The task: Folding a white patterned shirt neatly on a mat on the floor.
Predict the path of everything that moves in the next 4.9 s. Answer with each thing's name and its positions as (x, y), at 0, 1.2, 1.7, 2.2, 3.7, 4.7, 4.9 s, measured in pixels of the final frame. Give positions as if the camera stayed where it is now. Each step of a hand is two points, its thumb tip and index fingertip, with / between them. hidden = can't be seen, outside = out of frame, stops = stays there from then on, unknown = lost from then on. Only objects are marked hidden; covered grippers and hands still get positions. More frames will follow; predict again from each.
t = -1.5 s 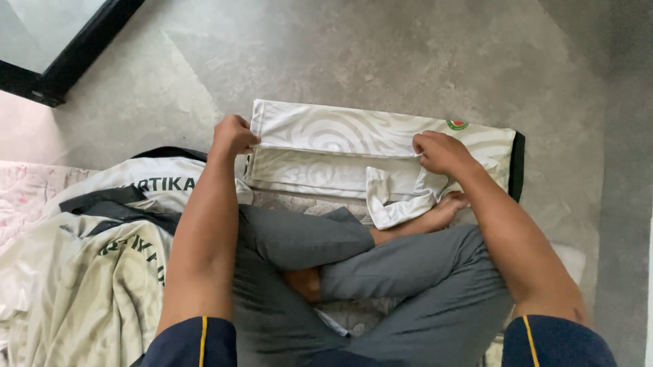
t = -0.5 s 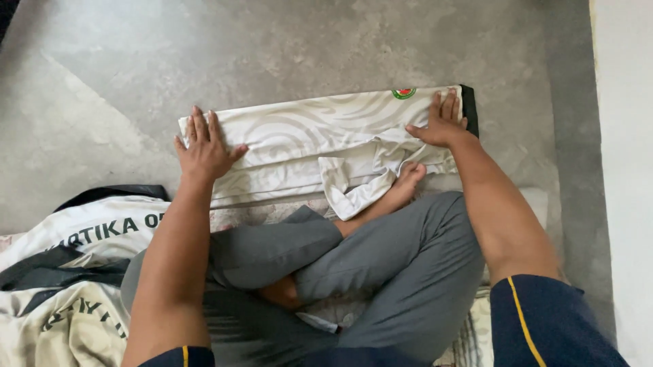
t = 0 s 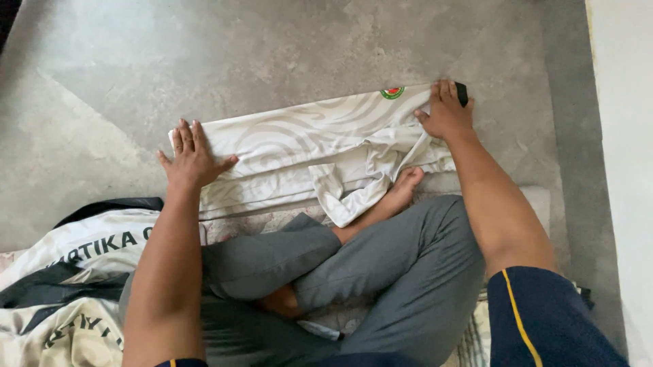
left hand: (236, 158)/(196, 123) (248, 179)/(239, 166) (241, 177)/(234, 163) (238, 169)/(230, 157) (224, 140)/(180, 119) (297, 206)/(302, 197) (254, 206)/(254, 184)
right hand: (417, 110)/(436, 85) (373, 164)/(373, 159) (410, 131)/(411, 112) (420, 128)/(424, 120) (416, 95)/(432, 72) (428, 149)/(414, 127) (421, 167)/(415, 139)

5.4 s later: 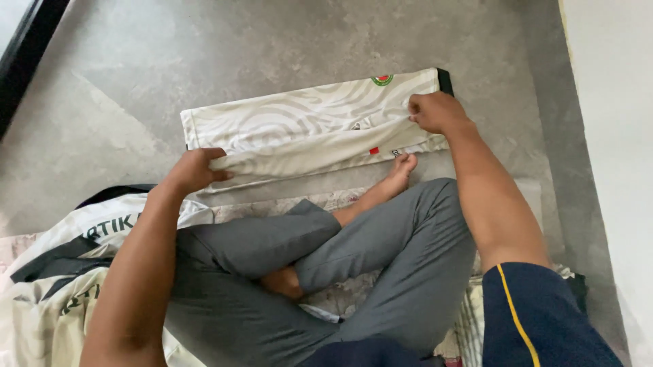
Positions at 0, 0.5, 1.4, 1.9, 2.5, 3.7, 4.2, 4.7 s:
white patterned shirt with black collar: (318, 131) (317, 127) (320, 131) (321, 129) (331, 128) (356, 127) (353, 129) (349, 124)
left hand: (228, 175)/(226, 159) (200, 125)/(197, 125) (189, 122)/(178, 122) (196, 128)/(179, 127) (213, 131)/(196, 136) (240, 146)/(229, 160) (238, 146)/(227, 153) (242, 134)/(226, 145)
right hand: (412, 118)/(415, 115) (407, 97)/(409, 95) (422, 81)/(418, 68) (397, 88)/(417, 70) (406, 89)/(431, 77) (372, 129)/(391, 106) (353, 122)/(368, 91) (266, 144)/(274, 120)

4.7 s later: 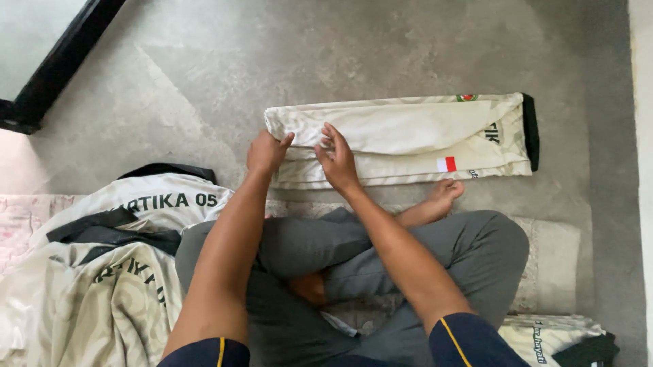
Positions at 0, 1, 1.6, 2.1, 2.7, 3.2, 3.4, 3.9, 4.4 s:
white patterned shirt with black collar: (402, 141) (416, 131) (421, 132) (424, 134) (416, 136) (406, 134) (405, 134) (407, 135) (400, 135)
left hand: (293, 133)/(272, 141) (322, 129)/(313, 121) (327, 141)/(326, 128) (323, 131)/(312, 127) (318, 134)/(307, 132) (307, 131)/(298, 132) (310, 130)/(299, 131) (315, 131)/(306, 131) (307, 134)/(289, 119)
right hand: (316, 147)/(327, 125) (317, 120)/(316, 113) (331, 133)/(335, 120) (344, 136)/(347, 124) (346, 135)/(349, 125) (343, 136)/(355, 115) (344, 136)/(348, 118) (348, 138)/(361, 121) (338, 159)/(357, 127)

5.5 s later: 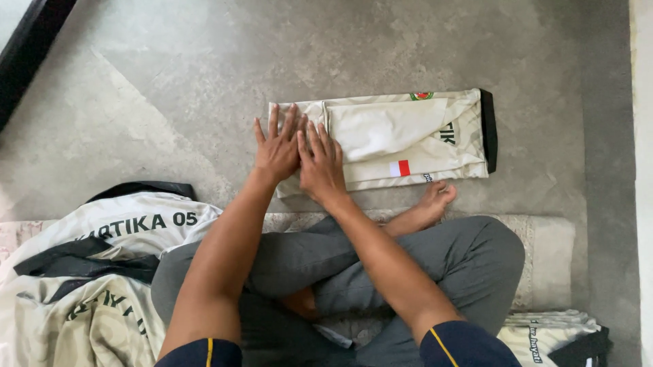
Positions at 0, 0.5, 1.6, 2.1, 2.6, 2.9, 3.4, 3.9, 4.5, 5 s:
white patterned shirt with black collar: (384, 141) (383, 140) (383, 140) (384, 139) (385, 140) (385, 140) (384, 140) (377, 144) (341, 154) (349, 149)
left hand: (304, 151)/(303, 118) (313, 143)/(317, 117) (281, 140)/(270, 137) (285, 141)/(274, 137) (288, 142)/(276, 140) (287, 143)/(276, 142) (289, 141)/(281, 140) (282, 144)/(270, 134) (266, 145)/(254, 127) (317, 154)/(322, 141)
right hand: (302, 162)/(298, 133) (296, 174)/(317, 133) (329, 138)/(335, 134) (338, 136)/(343, 132) (338, 137)/(346, 127) (285, 166)/(283, 136) (295, 160)/(313, 128) (295, 162)/(319, 129) (292, 155)/(287, 139) (318, 139)/(326, 134)

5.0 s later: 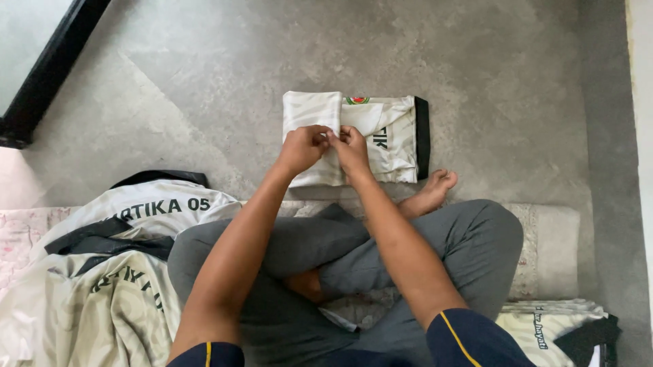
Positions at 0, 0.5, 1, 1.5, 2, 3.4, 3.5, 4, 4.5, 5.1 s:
white patterned shirt with black collar: (355, 140) (361, 140) (340, 141) (347, 140) (328, 142) (328, 143) (327, 143) (326, 142) stops
left hand: (325, 144)/(329, 132) (297, 132)/(292, 129) (284, 133)/(276, 134) (304, 135)/(291, 134) (295, 138)/(277, 134) (288, 131)/(281, 127) (291, 131)/(283, 125) (287, 117)/(280, 120) (278, 108)/(273, 112) (291, 115)/(271, 111)
right hand: (326, 131)/(334, 127) (359, 138)/(365, 131) (338, 139)/(341, 131) (357, 137)/(360, 130) (346, 133)/(347, 127) (370, 136)/(370, 131) (368, 135)/(369, 131) (371, 131)/(375, 125) (327, 143)/(339, 117) (329, 141)/(347, 117)

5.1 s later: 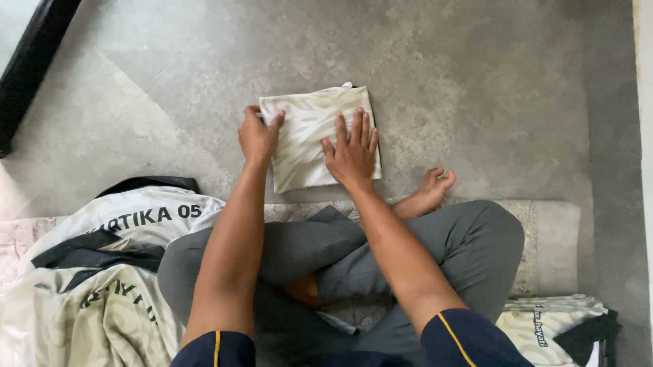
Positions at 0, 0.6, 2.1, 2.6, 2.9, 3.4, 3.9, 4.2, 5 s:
left hand: (281, 114)/(260, 110) (300, 169)/(272, 150) (359, 107)/(350, 96) (354, 101)/(347, 97) (355, 104)/(347, 92) (360, 104)/(348, 95) (357, 95)/(344, 91) (361, 93)/(354, 83) (377, 139)/(363, 96)
right hand: (322, 142)/(340, 115) (331, 160)/(354, 133) (322, 155)/(343, 124) (321, 154)/(340, 122) (321, 154)/(341, 123) (321, 153)/(340, 123) (320, 155)/(340, 124) (322, 161)/(340, 130) (326, 167)/(340, 132)

